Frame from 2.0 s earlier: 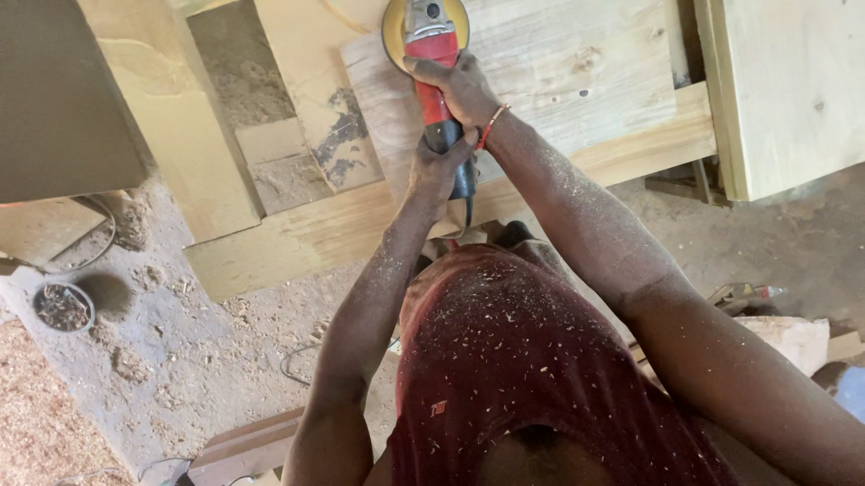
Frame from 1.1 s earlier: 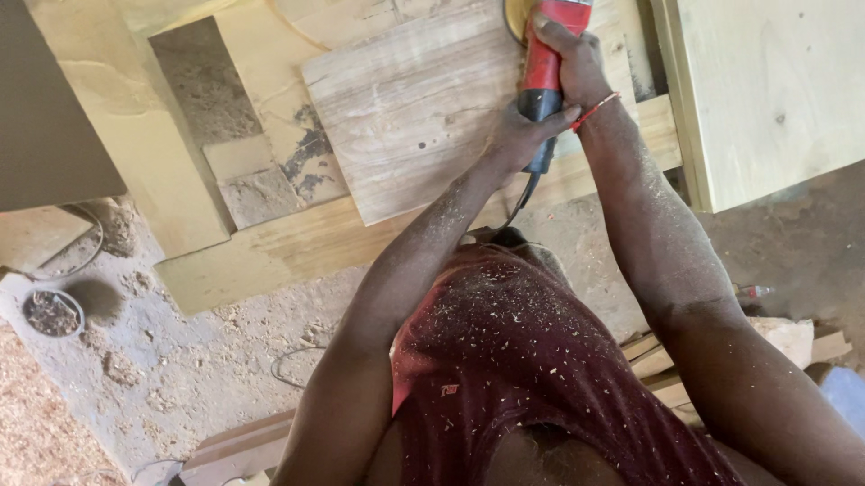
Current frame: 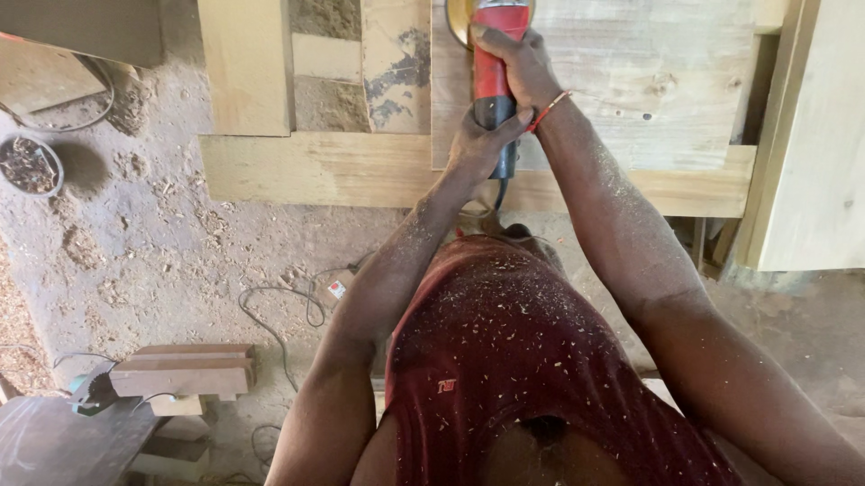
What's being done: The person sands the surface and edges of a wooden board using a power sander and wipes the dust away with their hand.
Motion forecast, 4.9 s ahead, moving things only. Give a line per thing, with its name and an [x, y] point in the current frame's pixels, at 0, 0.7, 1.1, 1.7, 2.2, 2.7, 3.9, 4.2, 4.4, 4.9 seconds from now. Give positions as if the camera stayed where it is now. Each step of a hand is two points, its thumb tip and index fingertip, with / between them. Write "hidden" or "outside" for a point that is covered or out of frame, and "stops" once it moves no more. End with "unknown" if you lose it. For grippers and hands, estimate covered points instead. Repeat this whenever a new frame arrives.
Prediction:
red power sander with yellow disc: [495, 61] [472, 71] [527, 69] [574, 74] [692, 79] [651, 110] [532, 119] [524, 117] [532, 119] [556, 114]
left hand: [530, 115]/[512, 118] [508, 127]/[493, 123] [556, 127]/[534, 124] [595, 136]/[570, 128] [698, 143]/[667, 138] [663, 177]/[633, 160] [564, 179]/[538, 164] [556, 174]/[533, 163] [564, 175]/[541, 162] [583, 175]/[557, 162]
right hand: [478, 35]/[476, 33] [454, 46]/[454, 42] [511, 41]/[508, 39] [567, 43]/[562, 46] [707, 44]/[685, 49] [660, 82]/[639, 85] [533, 87]/[517, 95] [524, 87]/[510, 90] [533, 87]/[520, 89] [554, 84]/[540, 93]

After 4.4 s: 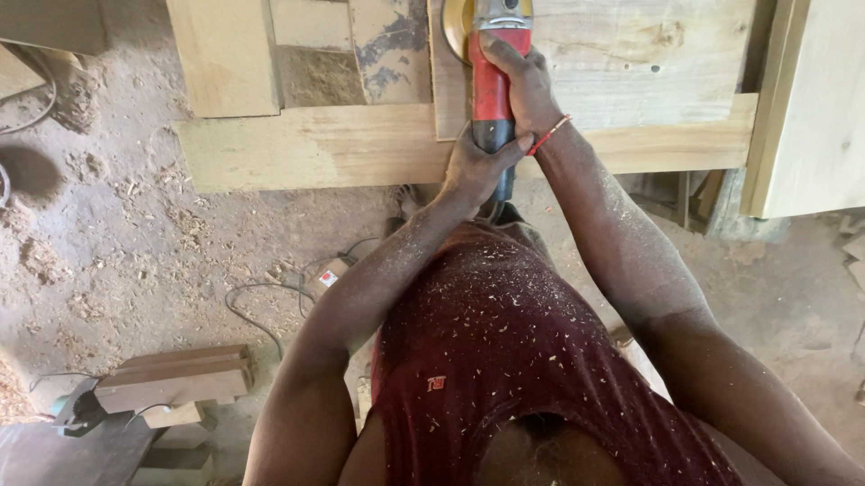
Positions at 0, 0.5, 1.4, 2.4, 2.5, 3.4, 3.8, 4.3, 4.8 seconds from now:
red power sander with yellow disc: [493, 80] [519, 74] [608, 75] [460, 109] [464, 109] [525, 124] [584, 123] [561, 122] [514, 128]
left hand: [530, 139]/[507, 128] [550, 140]/[524, 127] [624, 141]/[596, 132] [496, 175]/[479, 161] [498, 181]/[480, 165] [542, 194]/[522, 174] [595, 195]/[574, 169] [573, 192]/[549, 176] [524, 202]/[509, 183]
right hand: [492, 43]/[479, 47] [514, 39]/[501, 51] [620, 35]/[600, 36] [447, 89]/[453, 79] [453, 87]/[446, 77] [523, 96]/[523, 83] [592, 95]/[583, 87] [560, 91]/[553, 86] [499, 109]/[513, 96]

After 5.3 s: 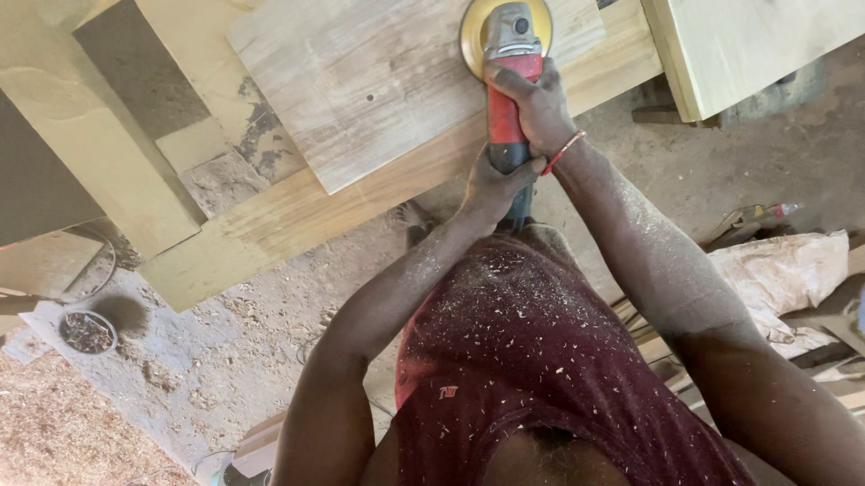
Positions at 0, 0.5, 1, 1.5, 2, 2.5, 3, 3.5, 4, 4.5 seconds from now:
red power sander with yellow disc: [510, 97] [506, 94] [390, 159] [545, 112] [565, 80] [435, 119] [548, 67] [548, 50] [550, 51] [531, 59]
left hand: [542, 164]/[526, 148] [541, 160]/[521, 146] [442, 211]/[428, 197] [570, 181]/[553, 165] [596, 146]/[576, 132] [480, 173]/[464, 166] [555, 118]/[541, 129] [562, 103]/[547, 116] [564, 104]/[543, 118] [547, 109]/[529, 121]
right hand: [495, 71]/[503, 62] [491, 72]/[492, 63] [360, 153]/[382, 121] [535, 87]/[544, 74] [563, 47]/[551, 50] [422, 116]/[438, 108] [542, 57]/[535, 56] [548, 43]/[536, 38] [553, 41]/[539, 40] [536, 46]/[522, 45]

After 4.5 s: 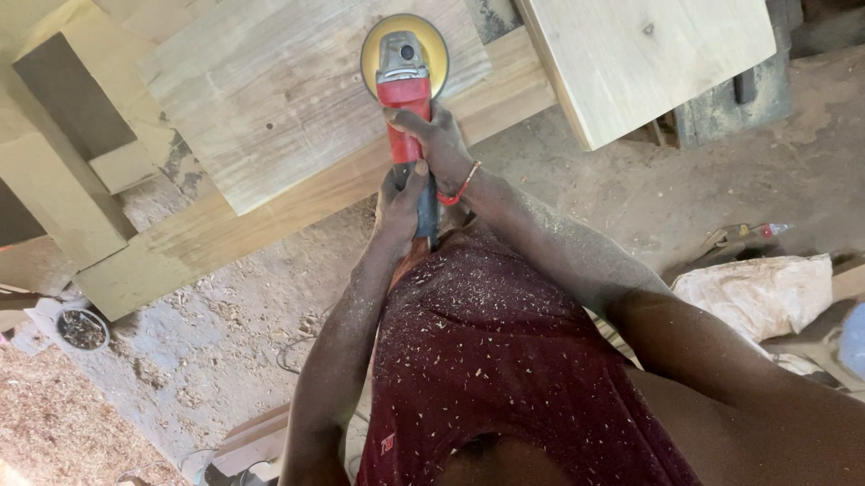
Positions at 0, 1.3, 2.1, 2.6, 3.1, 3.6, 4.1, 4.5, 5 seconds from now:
red power sander with yellow disc: [407, 117] [430, 121] [394, 134] [373, 120] [327, 132] [398, 66] [391, 28] outside outside
left hand: [424, 163]/[425, 166] [437, 171]/[438, 174] [406, 184]/[415, 182] [395, 165]/[404, 169] [352, 173]/[372, 177] [416, 114]/[424, 130] [410, 74]/[421, 91] [397, 30]/[413, 55] [375, 10]/[396, 35]
right hand: [396, 113]/[398, 104] [421, 115]/[423, 108] [382, 132]/[385, 119] [356, 120]/[358, 112] [310, 133]/[316, 127] [383, 53]/[384, 61] [375, 11]/[375, 23] outside outside

